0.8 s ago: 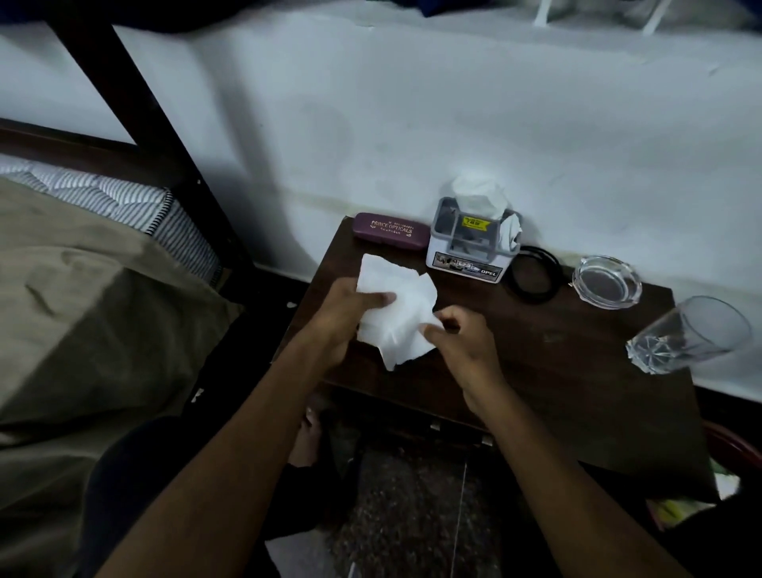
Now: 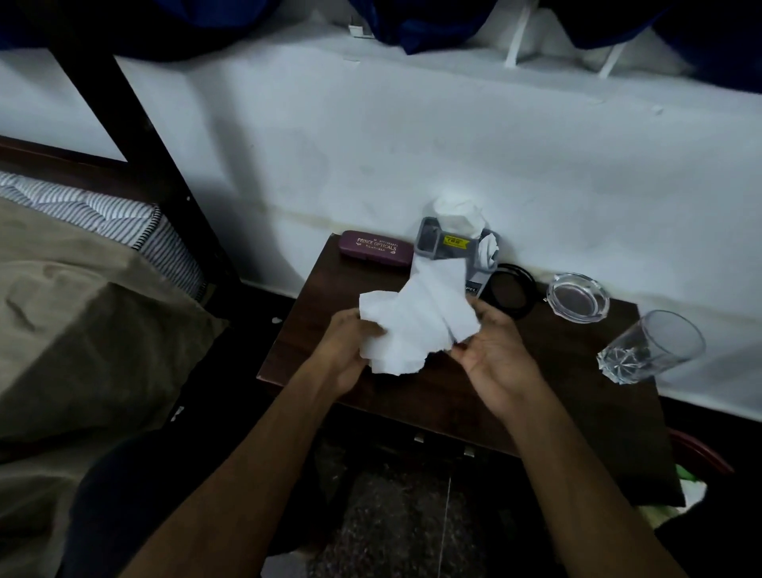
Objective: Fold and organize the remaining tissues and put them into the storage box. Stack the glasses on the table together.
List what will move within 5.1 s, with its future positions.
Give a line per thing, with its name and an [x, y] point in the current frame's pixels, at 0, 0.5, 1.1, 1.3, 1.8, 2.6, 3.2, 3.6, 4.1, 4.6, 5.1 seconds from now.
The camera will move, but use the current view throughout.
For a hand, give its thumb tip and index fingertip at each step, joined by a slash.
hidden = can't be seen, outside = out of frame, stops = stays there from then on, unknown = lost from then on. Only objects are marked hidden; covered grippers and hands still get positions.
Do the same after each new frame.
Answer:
white paper tissue: [419, 317] [408, 333] [408, 321] [409, 324] [419, 323] [417, 303] [425, 299] [433, 292] [446, 217] [437, 224] [429, 231]
left hand: [381, 333]/[394, 316] [395, 329]/[400, 320] [391, 323]/[397, 305] [392, 320]/[396, 303] [395, 301]/[409, 297] [397, 300]/[411, 289] [405, 298]/[415, 278] [395, 281]/[417, 271] [367, 248]/[382, 234] [362, 246]/[376, 231] [413, 264]/[421, 250]
right hand: [449, 320]/[440, 296] [440, 318]/[436, 317] [436, 339]/[432, 335] [416, 356]/[424, 355] [429, 341]/[429, 335] [418, 312]/[435, 308] [443, 311]/[442, 289] [474, 247]/[444, 259] [461, 210]/[445, 203] [429, 222]/[430, 206] [662, 266]/[680, 234]

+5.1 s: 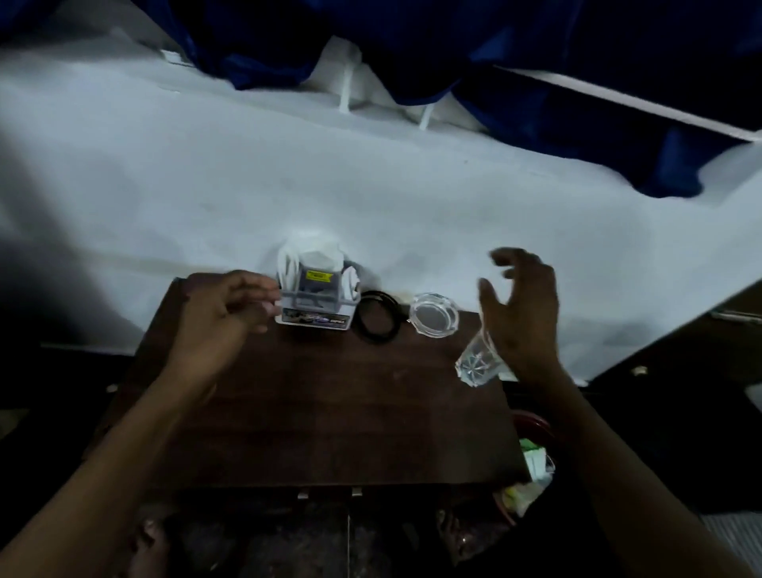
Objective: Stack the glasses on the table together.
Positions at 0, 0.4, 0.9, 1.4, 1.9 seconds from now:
clear drinking glass: [482, 356] [482, 356] [497, 320] [448, 286] [451, 289]
left hand: [269, 309]/[277, 293] [485, 380]/[466, 334] [513, 337]/[491, 303] [458, 298]/[443, 273] [461, 304]/[447, 278]
right hand: [486, 287]/[494, 259] [492, 390]/[522, 354] [489, 339]/[500, 315] [439, 305]/[456, 283] [441, 309]/[460, 286]

